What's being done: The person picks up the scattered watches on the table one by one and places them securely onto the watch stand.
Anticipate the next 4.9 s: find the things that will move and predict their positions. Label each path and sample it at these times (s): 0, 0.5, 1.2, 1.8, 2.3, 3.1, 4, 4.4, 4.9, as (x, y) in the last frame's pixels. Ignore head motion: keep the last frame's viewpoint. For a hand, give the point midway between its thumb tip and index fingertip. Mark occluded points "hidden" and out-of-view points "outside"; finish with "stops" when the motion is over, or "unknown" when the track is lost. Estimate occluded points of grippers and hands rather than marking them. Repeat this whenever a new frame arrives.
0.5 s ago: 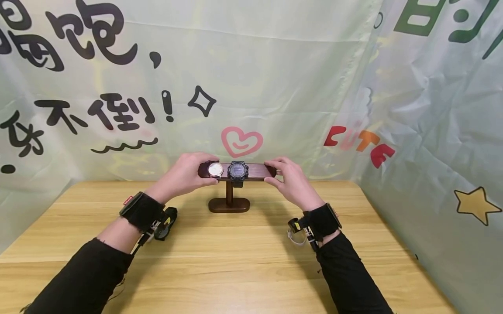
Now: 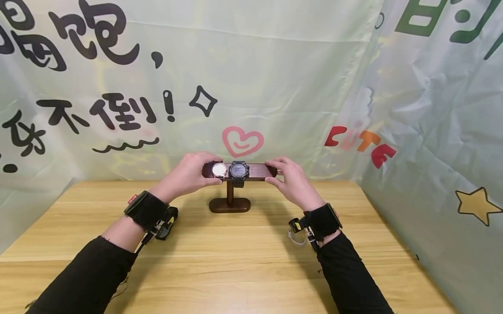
left hand: (225, 173) (227, 173) (226, 172) (212, 171) (194, 177) (167, 203) (151, 220) (151, 223) (152, 225)
right hand: (270, 172) (270, 172) (270, 172) (270, 172) (271, 171) (262, 185) (234, 221) (228, 228) (227, 232)

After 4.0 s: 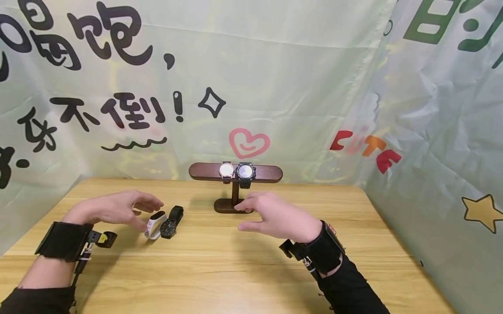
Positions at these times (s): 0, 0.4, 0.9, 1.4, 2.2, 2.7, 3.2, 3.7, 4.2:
fitness band with pale strap: (156, 224) (156, 224) (157, 224) (157, 224) (155, 221) (156, 205) (167, 192) (181, 193) (198, 197)
left hand: (158, 219) (158, 221) (159, 223) (160, 223) (158, 222) (162, 207) (174, 195) (185, 197) (202, 201)
right hand: (240, 221) (235, 228) (233, 232) (232, 233) (232, 232) (232, 230) (232, 222) (229, 209) (225, 203)

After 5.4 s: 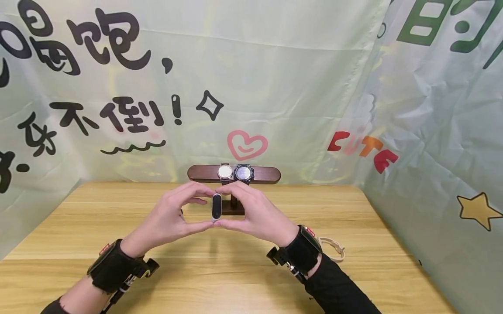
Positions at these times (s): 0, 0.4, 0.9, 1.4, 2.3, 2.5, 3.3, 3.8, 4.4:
fitness band with pale strap: (217, 208) (218, 208) (220, 206) (237, 193) (278, 174) (286, 174) (284, 177) (278, 177) (270, 176)
left hand: (219, 213) (220, 212) (215, 207) (189, 184) (189, 173) (191, 173) stops
right hand: (218, 211) (218, 210) (222, 209) (239, 195) (281, 176) (289, 176) (287, 178) (282, 179) (272, 177)

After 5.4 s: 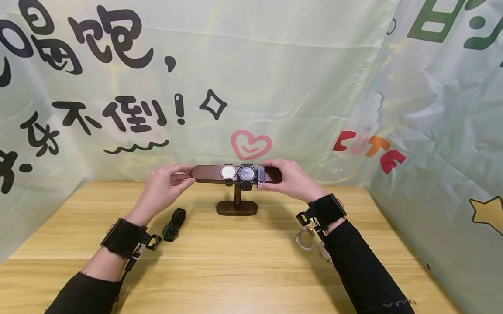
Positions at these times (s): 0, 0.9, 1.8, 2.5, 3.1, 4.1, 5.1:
small rose-gold watch with white strap: (305, 238) (305, 238) (305, 238) (300, 236) (298, 236) (295, 236) (293, 237)
left hand: (196, 175) (197, 174) (200, 178) (203, 179) (203, 180) (206, 184) (210, 189)
right hand: (263, 177) (275, 176) (313, 222) (307, 237) (305, 240) stops

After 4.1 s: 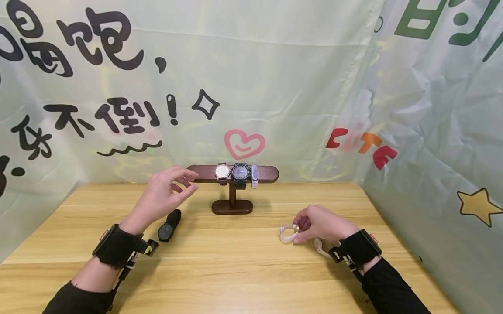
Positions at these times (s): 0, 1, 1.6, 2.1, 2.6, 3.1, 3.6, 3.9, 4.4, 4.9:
small rose-gold watch with white strap: (288, 233) (287, 234) (286, 235) (280, 235) (257, 230) (234, 220) (234, 214) (234, 211) (229, 212) (225, 208)
left hand: (200, 184) (204, 188) (205, 189) (211, 196) (230, 214) (236, 218) (233, 215) (232, 211) (228, 208) (224, 203)
right hand: (298, 237) (297, 238) (297, 238) (291, 236) (269, 229) (247, 221) (238, 217) (238, 214) (232, 214) (229, 211)

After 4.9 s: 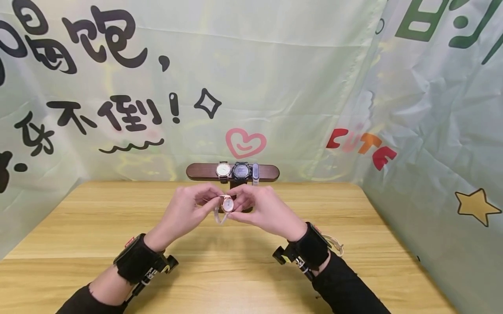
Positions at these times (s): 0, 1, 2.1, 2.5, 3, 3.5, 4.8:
small rose-gold watch with white strap: (226, 206) (219, 206) (228, 197) (227, 198) (224, 200) (213, 191) (179, 172)
left hand: (226, 201) (224, 199) (232, 199) (232, 200) (232, 201) (220, 193) (185, 174)
right hand: (230, 209) (223, 219) (233, 211) (233, 211) (232, 211) (239, 199) (274, 171)

